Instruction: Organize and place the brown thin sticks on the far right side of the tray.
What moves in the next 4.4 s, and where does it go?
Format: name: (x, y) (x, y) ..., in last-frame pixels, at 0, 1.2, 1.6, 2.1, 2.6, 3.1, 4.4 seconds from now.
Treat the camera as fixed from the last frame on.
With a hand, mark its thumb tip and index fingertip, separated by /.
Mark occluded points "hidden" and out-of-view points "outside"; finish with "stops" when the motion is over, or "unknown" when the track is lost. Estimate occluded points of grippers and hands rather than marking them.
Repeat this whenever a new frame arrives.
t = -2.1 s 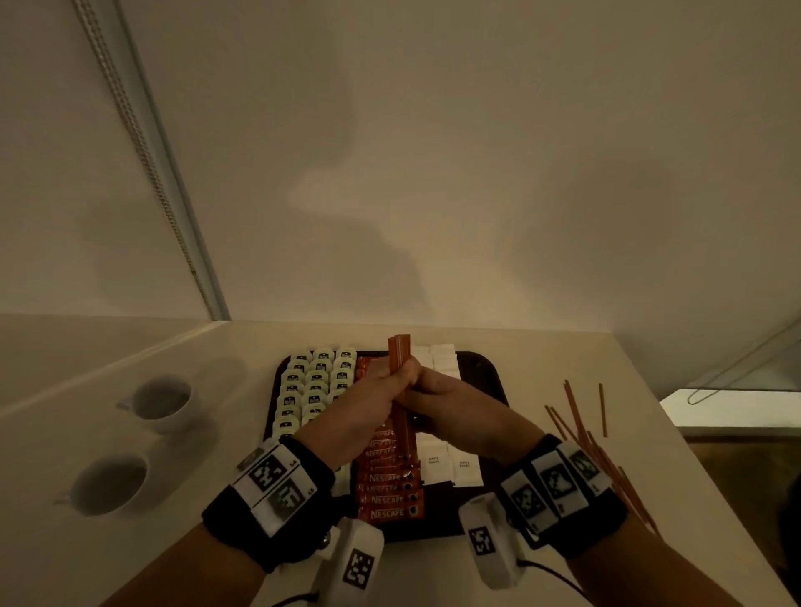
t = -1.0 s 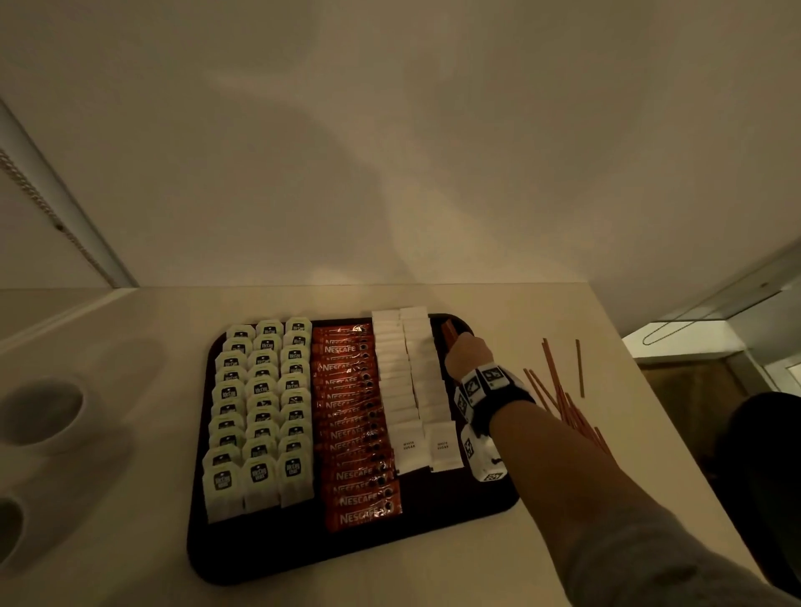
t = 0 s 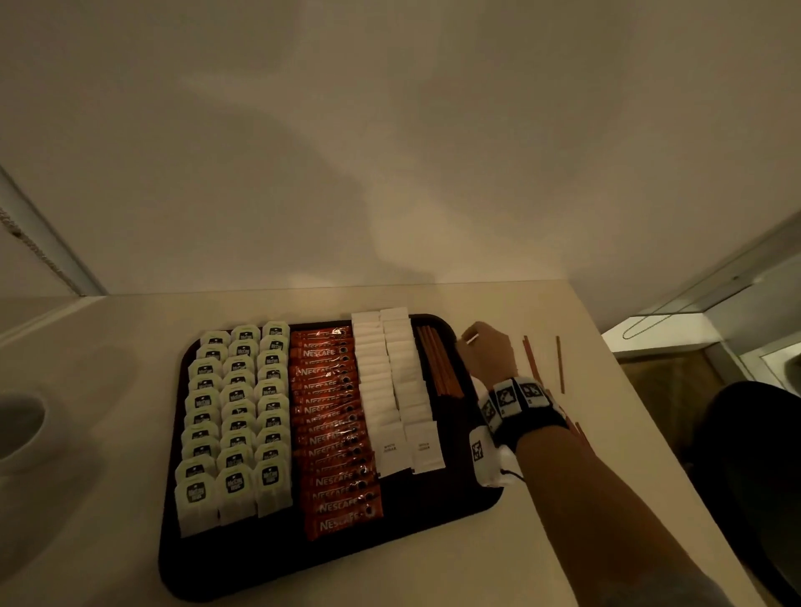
bundle of thin brown sticks: (538, 375) hidden (546, 388) (523, 393) (522, 384) (497, 343) (402, 333)

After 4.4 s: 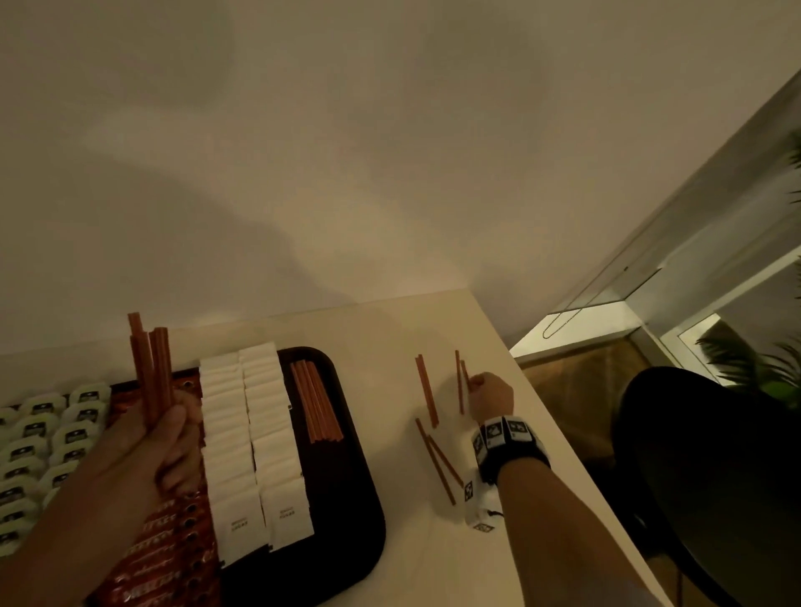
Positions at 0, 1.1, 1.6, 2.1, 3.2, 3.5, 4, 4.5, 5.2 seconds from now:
bundle of thin brown sticks: (156, 400) (226, 401) (247, 390) (210, 378) (6, 599) outside outside outside outside
left hand: (177, 404)/(185, 463) (261, 407)/(274, 401) (272, 377)/(293, 391) (221, 346)/(232, 373) (74, 529)/(50, 574) (47, 579)/(48, 587) (5, 513)/outside (18, 578)/outside (1, 580)/outside
right hand: (475, 385)/(475, 387) (390, 373)/(375, 378) (279, 443)/(248, 424) (442, 454)/(445, 452) outside outside outside outside outside

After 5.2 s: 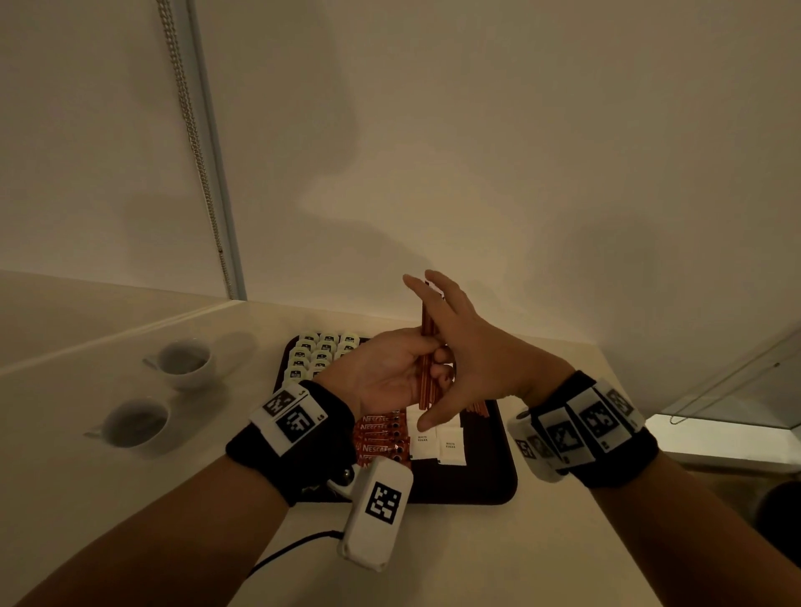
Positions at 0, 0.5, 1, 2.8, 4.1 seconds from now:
bundle of thin brown sticks: (427, 350) (430, 344) (435, 335) hidden hidden
left hand: (447, 341)/(457, 343) (446, 334)/(457, 334) (441, 317)/(456, 328) unknown
right hand: (422, 426)/(406, 276) (420, 412)/(403, 271) (422, 408)/(412, 280) unknown

